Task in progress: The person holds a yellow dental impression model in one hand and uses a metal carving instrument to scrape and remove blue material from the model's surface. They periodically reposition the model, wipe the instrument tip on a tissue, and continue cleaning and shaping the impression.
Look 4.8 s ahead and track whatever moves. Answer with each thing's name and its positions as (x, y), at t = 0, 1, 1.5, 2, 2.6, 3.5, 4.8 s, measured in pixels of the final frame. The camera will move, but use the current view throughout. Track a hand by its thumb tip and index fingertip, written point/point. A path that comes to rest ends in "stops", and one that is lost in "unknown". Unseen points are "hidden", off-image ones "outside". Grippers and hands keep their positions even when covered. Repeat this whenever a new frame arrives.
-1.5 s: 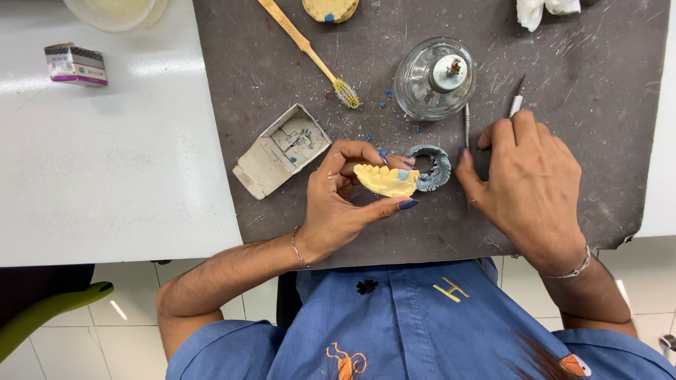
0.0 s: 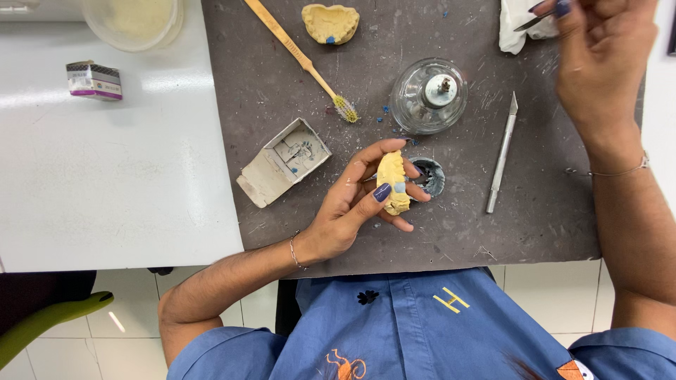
yellow dental model with pale blue wax: (393, 183) (393, 193) (404, 205) (407, 202) stops
double-ended metal wax carver: (551, 13) (540, 219) (481, 240) (467, 244) (471, 247) (481, 243) (494, 231)
white tissue: (522, 23) (465, 168) stops
left hand: (385, 194)/(400, 141) (388, 205)/(405, 156) (394, 222)/(410, 174) (402, 222)/(416, 169) (395, 217)/(408, 167) (394, 214)/(411, 165) (398, 218)/(414, 159)
right hand: (567, 16)/(576, 2) (498, 202)/(513, 191) (469, 231)/(476, 227) (460, 255)/(469, 245) (463, 244)/(474, 240) (470, 234)/(482, 243) (484, 229)/(491, 223)

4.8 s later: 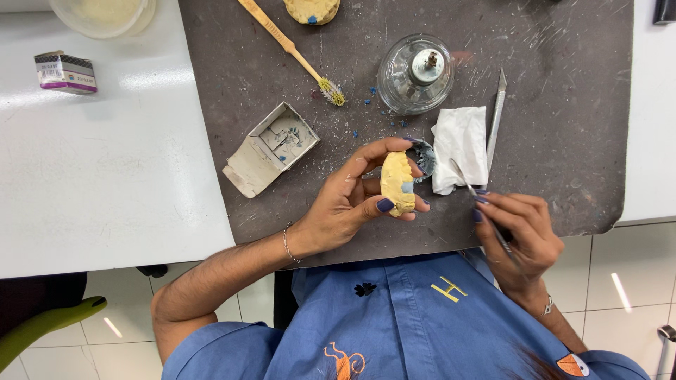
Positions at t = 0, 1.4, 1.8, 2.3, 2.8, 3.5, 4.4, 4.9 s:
double-ended metal wax carver: (487, 214) (493, 213) (469, 218) (483, 219) (539, 236) (567, 154) (548, 203) (543, 229)
left hand: (391, 204)/(405, 145) (387, 205)/(401, 148) (385, 204)/(401, 149) (379, 196)/(395, 140) (387, 216)/(403, 161) (404, 218)/(409, 149) (402, 222)/(401, 154) (400, 225)/(404, 160)
right hand: (477, 213)/(484, 206) (482, 210)/(494, 193) (458, 207)/(465, 202) (470, 218)/(480, 202) (535, 216)/(526, 191) (520, 163)/(529, 136) (445, 213)/(461, 200) (440, 226)/(453, 212)

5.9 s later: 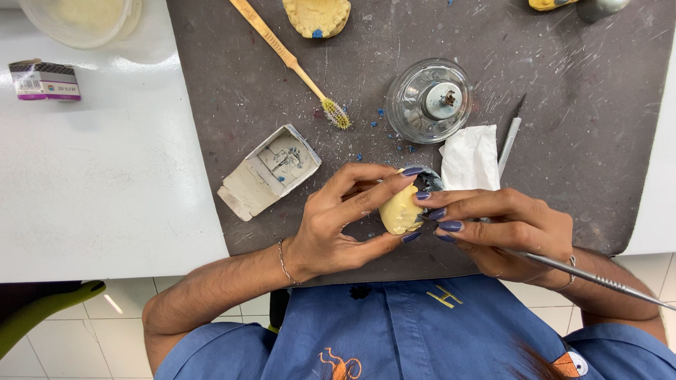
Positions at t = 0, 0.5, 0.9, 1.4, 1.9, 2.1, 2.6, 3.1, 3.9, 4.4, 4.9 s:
double-ended metal wax carver: (544, 261) (542, 264) (541, 261) (544, 258) (546, 254) (562, 244) (555, 237) (553, 234) (550, 236) (560, 220) (547, 241)
left hand: (399, 232)/(408, 179) (398, 233)/(407, 179) (398, 236)/(404, 178) (402, 243)/(407, 179) (398, 235)/(400, 179) (403, 240)/(385, 179) (407, 253)/(397, 187) (408, 251)/(401, 189) (408, 245)/(402, 187) (399, 223)/(396, 169) (398, 219)/(377, 189)
right hand: (443, 232)/(453, 225) (440, 240)/(452, 231) (439, 242)/(450, 232) (439, 238)/(452, 231) (439, 242)/(451, 234) (476, 259)/(489, 232) (459, 246)/(471, 228) (446, 237)/(462, 230) (443, 230)/(460, 224) (464, 197)/(489, 184) (437, 226)/(463, 214)

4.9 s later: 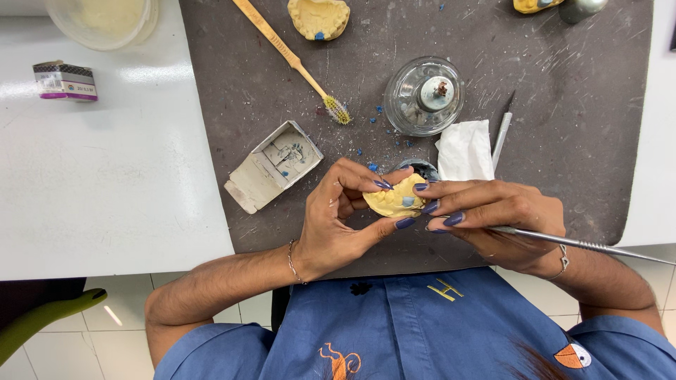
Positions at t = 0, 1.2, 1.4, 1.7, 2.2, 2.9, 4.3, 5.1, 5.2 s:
double-ended metal wax carver: (544, 236) (543, 235) (542, 233) (561, 195) (564, 153) (561, 111) (556, 110) (518, 145) (519, 145)
left hand: (398, 219)/(377, 189) (402, 223)/(380, 200) (401, 224)/(380, 200) (403, 234)/(408, 196) (399, 224)/(403, 195) (392, 213)/(394, 181) (391, 212)/(382, 175) (393, 226)/(384, 187) (394, 229)/(387, 189)
right hand: (437, 225)/(461, 212) (439, 220)/(458, 211) (443, 219)/(465, 210) (487, 176)/(527, 165) (527, 140)/(570, 127) (543, 112)/(570, 109) (540, 115)/(565, 107) (505, 153)/(532, 141) (505, 153)/(530, 141)

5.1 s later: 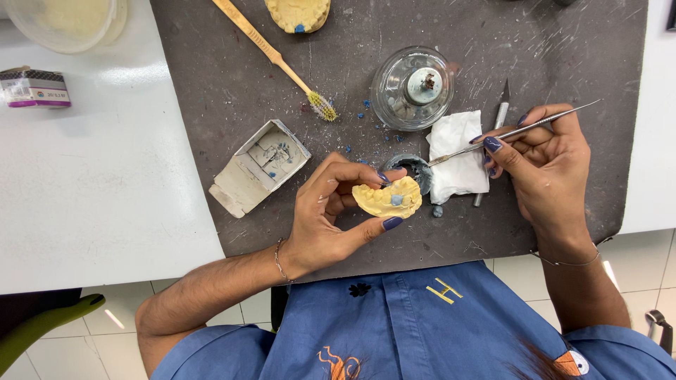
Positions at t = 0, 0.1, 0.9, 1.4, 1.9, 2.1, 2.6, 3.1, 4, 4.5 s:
yellow dental model with pale blue wax: (388, 198) (391, 200) (404, 202) (405, 203) (406, 205) (407, 204) (397, 188) (393, 187) (402, 193) (402, 195)
double-ended metal wax carver: (512, 133) (513, 133) (516, 132) (514, 137) (512, 137) (520, 132) (560, 29) (568, 32) (548, 159) (550, 172)
left hand: (389, 220)/(378, 181) (390, 224)/(381, 183) (399, 225)/(398, 168) (401, 227)/(398, 170) (402, 228)/(408, 165) (402, 227)/(403, 161) (389, 205)/(385, 152) (394, 216)/(394, 163) (406, 225)/(399, 161) (407, 226)/(400, 161)
right hand: (499, 141)/(526, 128) (499, 141)/(525, 129) (511, 137)/(534, 124) (501, 141)/(525, 134) (506, 142)/(524, 133) (521, 138)/(534, 117) (548, 41)/outside (557, 44)/outside (519, 170)/(566, 129) (521, 179)/(559, 143)

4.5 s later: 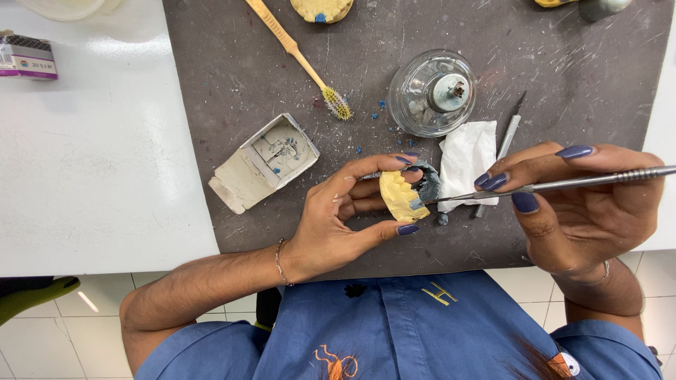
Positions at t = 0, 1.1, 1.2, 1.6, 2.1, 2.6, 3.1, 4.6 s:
yellow dental model with pale blue wax: (401, 197) (403, 198) (403, 198) (403, 198) (403, 199) (402, 199) (403, 199) (384, 188)
double-ended metal wax carver: (551, 186) (551, 187) (551, 188) (551, 192) (551, 190) (548, 193) (553, 195) (666, 140)
right hand: (522, 190)/(564, 159) (519, 190)/(561, 167) (519, 190)/(561, 165) (522, 194)/(564, 170) (520, 192)/(570, 165) (518, 194)/(567, 169) (521, 197)/(567, 174) (670, 188)/(651, 175)

